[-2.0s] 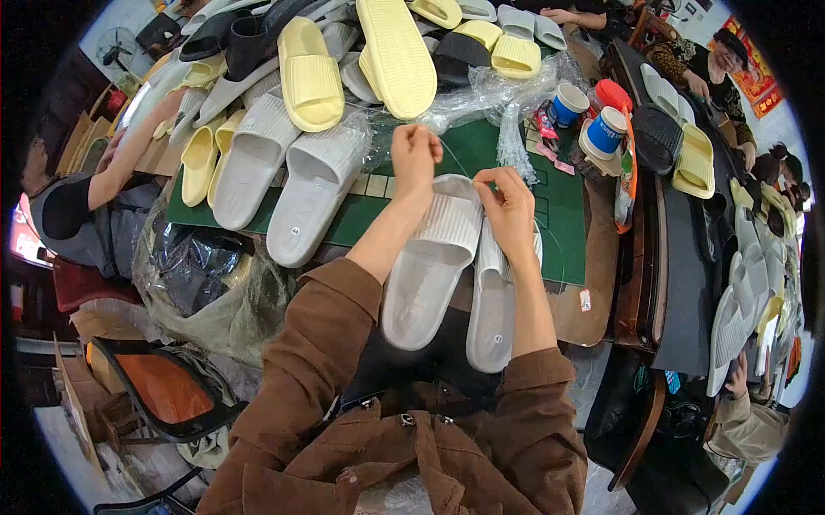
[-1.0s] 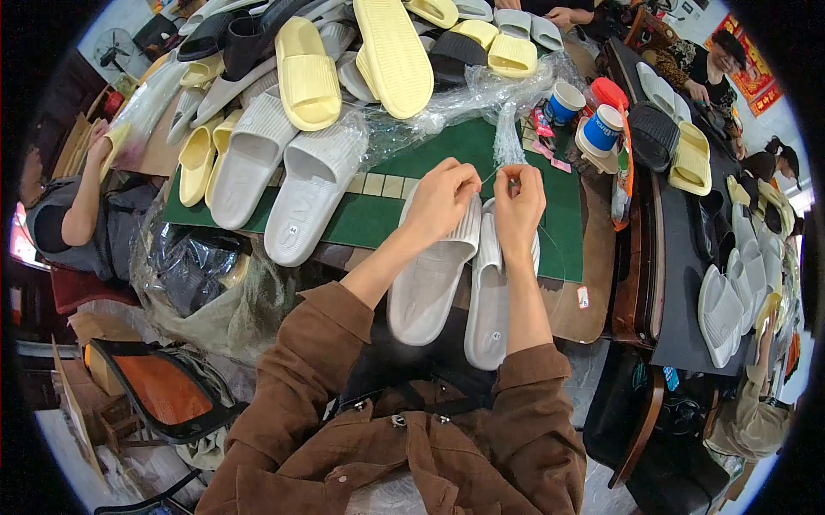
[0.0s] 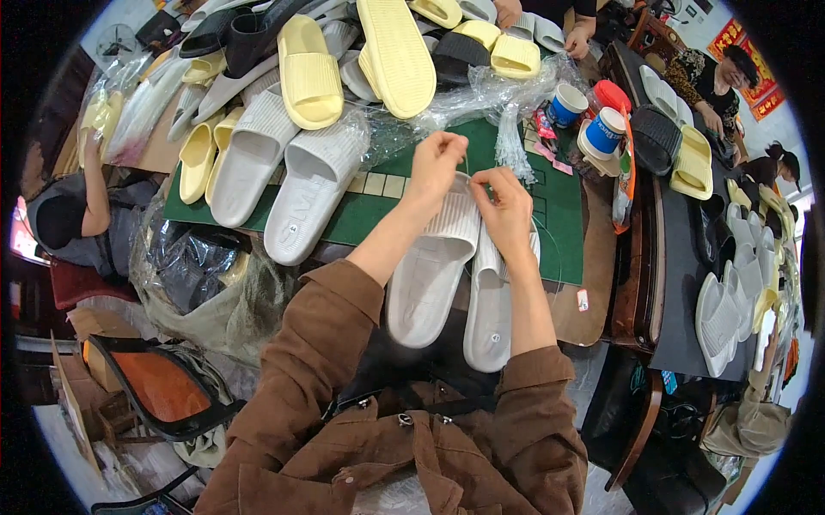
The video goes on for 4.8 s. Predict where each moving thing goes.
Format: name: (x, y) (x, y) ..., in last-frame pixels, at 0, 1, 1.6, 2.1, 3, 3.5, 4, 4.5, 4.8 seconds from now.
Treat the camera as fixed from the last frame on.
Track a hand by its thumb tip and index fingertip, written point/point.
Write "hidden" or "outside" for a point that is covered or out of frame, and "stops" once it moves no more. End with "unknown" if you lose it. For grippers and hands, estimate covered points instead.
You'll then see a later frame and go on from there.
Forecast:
thin clear plastic string: (468, 170) (494, 178) (498, 184) (491, 172) (485, 171) (485, 173) (496, 183) (491, 169) (483, 172)
left hand: (465, 141)/(465, 145) (475, 193)/(474, 192) (473, 211)/(472, 205) (487, 164)/(486, 163) (476, 171)/(473, 164) (472, 184)/(471, 183) (473, 205)/(474, 203) (479, 180)/(484, 169) (474, 165)/(479, 165)
right hand: (477, 186)/(479, 181) (503, 176)/(507, 175) (512, 174)/(515, 174) (492, 177)/(495, 173) (492, 180)/(495, 178) (491, 177)/(494, 175) (511, 174)/(514, 174) (500, 175)/(503, 173) (491, 178)/(493, 174)

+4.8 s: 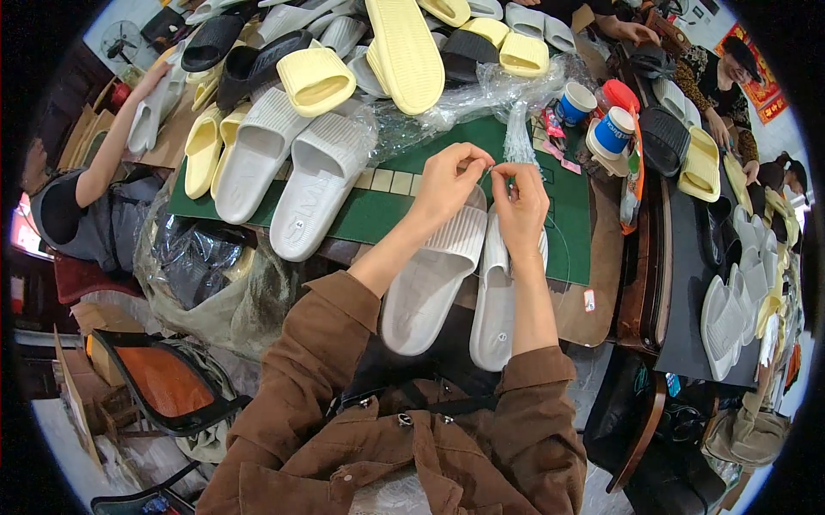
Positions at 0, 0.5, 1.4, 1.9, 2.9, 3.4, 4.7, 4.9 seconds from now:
light grey slipper: (434, 270) (434, 270) (434, 270) (434, 270) (434, 270) (434, 270) (434, 270) (436, 250)
thin clear plastic string: (491, 169) (481, 174) (493, 170) (493, 171) (507, 183) (499, 164) hidden hidden
left hand: (482, 162)/(487, 161) (478, 161)/(476, 162) (487, 181)/(484, 174) (479, 179)/(482, 174) (484, 202)/(482, 199) (490, 168)/(494, 154) (442, 214)/(451, 197) (455, 292)/(450, 248)
right hand: (499, 176)/(501, 172) (489, 180)/(492, 174) (498, 176)/(501, 173) (499, 177)/(502, 174) (524, 171)/(528, 172) (505, 172)/(508, 170) (521, 267)/(537, 220) (524, 274)/(550, 225)

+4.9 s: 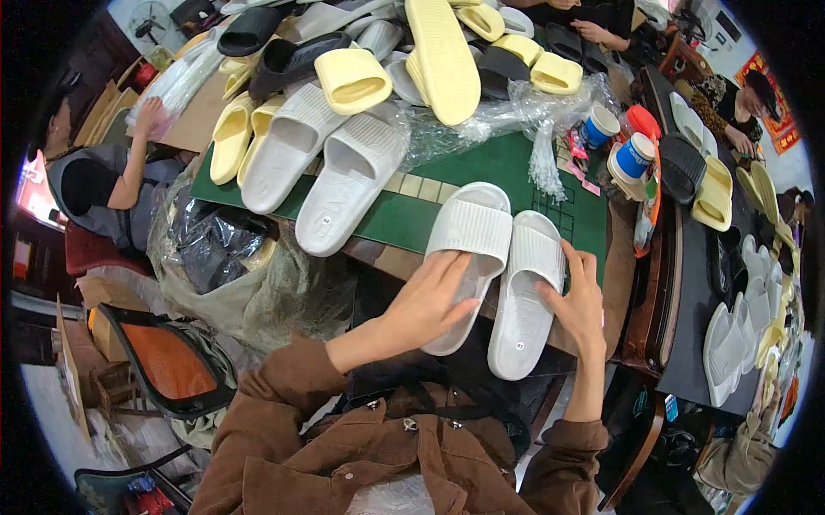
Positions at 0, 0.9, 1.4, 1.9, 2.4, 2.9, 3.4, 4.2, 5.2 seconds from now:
light grey slipper: (465, 257) (227, 130) (227, 127) (230, 129) (222, 159) stops
light grey slipper: (528, 294) (300, 148) (254, 140) (260, 138) (261, 147) stops
light grey slipper: (722, 353) (722, 353) (722, 353) (722, 353) (715, 339) (719, 334) (710, 358) (484, 241) (500, 239)
light grey slipper: (742, 333) (742, 333) (742, 333) (742, 333) (736, 322) (741, 319) (751, 307) (531, 206) (553, 224)
thin clear plastic string: hidden hidden (719, 385) (669, 378) hidden hidden hidden hidden hidden
green woven sack: (251, 294) (251, 294) (251, 294) (251, 294) (251, 294) (251, 294) (241, 313) (256, 329) (266, 330)
black slippers in clear bag: (217, 241) (217, 241) (217, 241) (217, 241) (217, 241) (217, 241) (217, 241) (217, 241) (235, 265)
left hand: (472, 300)/(472, 257) (255, 151)/(250, 137) (242, 130)/(238, 129) (225, 146)/(213, 132) (397, 237)/(409, 229) (242, 243)/(236, 231) (297, 320)/(292, 315) (320, 339)/(314, 318) (251, 257)/(230, 231)
right hand: (539, 288)/(567, 243) (678, 310)/(665, 288) (733, 370)/(738, 362) (729, 369)/(734, 361) (734, 343)/(743, 325) (731, 342)/(737, 326) (716, 336)/(721, 315) (541, 251)/(557, 218) (329, 309)/(334, 302)

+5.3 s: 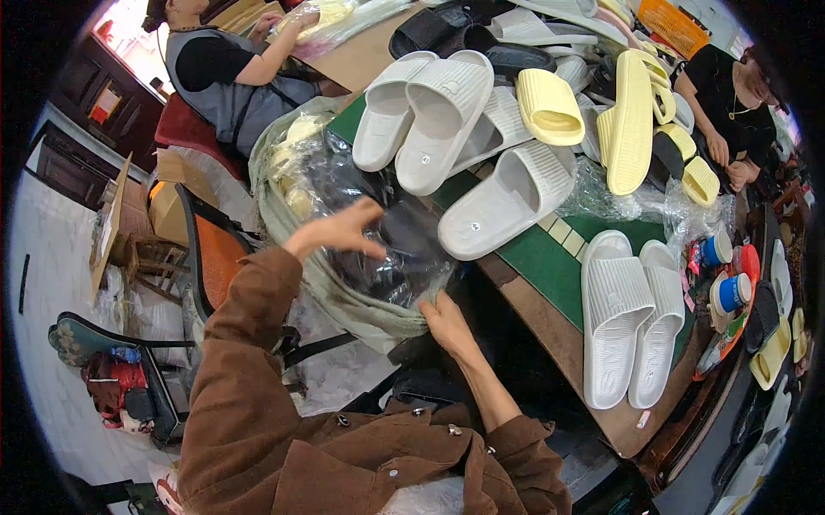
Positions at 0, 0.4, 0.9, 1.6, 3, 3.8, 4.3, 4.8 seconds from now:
green woven sack: (358, 303) (358, 311) (365, 301) (362, 287) (363, 249) (348, 272) (345, 277) (340, 263)
black slippers in clear bag: (380, 238) (385, 246) (368, 231) (348, 233) (333, 252) (359, 293) (370, 276) (385, 271)
left hand: (380, 252)/(379, 206) (376, 299)/(396, 227) (367, 317)/(392, 303) (390, 324)/(376, 328) (409, 292)/(425, 273) (376, 286)/(387, 244) (378, 246)/(370, 213) (430, 256)/(433, 241)
right hand: (424, 303)/(427, 300) (433, 301)/(432, 297) (453, 284)/(447, 277) (406, 324)/(402, 324) (373, 397)/(389, 395) (411, 364)/(405, 364) (423, 362)/(408, 352) (401, 364)/(398, 368)

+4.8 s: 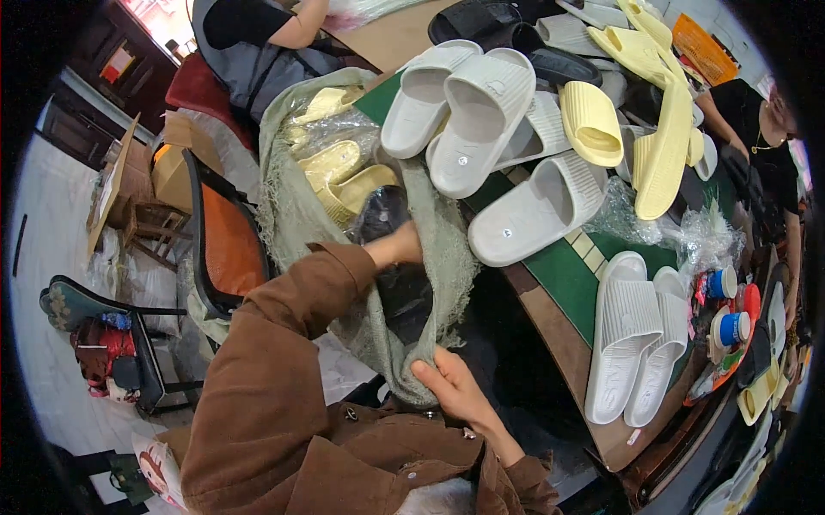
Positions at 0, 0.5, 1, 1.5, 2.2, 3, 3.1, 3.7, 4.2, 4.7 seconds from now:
light grey slipper: (621, 335) (621, 335) (621, 335) (621, 335) (621, 335) (626, 340) (620, 338) (599, 339) (608, 343) (608, 343)
light grey slipper: (660, 345) (660, 345) (660, 345) (660, 345) (660, 345) (664, 344) (661, 345) (619, 376) (635, 386) (635, 386)
green woven sack: (361, 257) (359, 266) (345, 261) (335, 258) (386, 237) stops
black slippers in clear bag: (397, 264) (404, 261) (387, 236) stops
yellow slippers in clear bag: (344, 179) (344, 179) (344, 179) (344, 179) (326, 193) (334, 184) stops
left hand: (442, 251)/(446, 236) (422, 222)/(419, 209) (250, 209)/(251, 198) (218, 187)/(220, 178) (316, 170)/(316, 158) (611, 337)/(635, 285) (611, 335)/(633, 278) (601, 345)/(639, 310) (598, 419)/(597, 422) (557, 385)/(539, 389)
right hand: (412, 365)/(407, 368) (427, 367)/(416, 361) (415, 359)/(409, 353) (430, 359)/(417, 343) (451, 338)/(450, 330) (642, 363)/(657, 359) (629, 354)/(641, 358) (626, 399)/(622, 384) (674, 413)/(683, 390) (666, 452)/(676, 435)

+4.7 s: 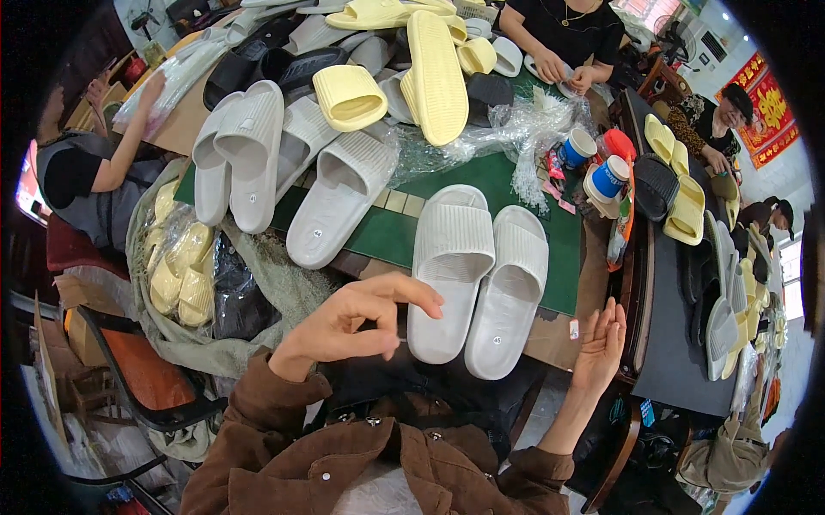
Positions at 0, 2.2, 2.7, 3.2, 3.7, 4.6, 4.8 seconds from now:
left hand: (402, 336)/(393, 348) (390, 372)/(422, 161) (298, 415)/(286, 146) (186, 437)/(84, 223) unknown

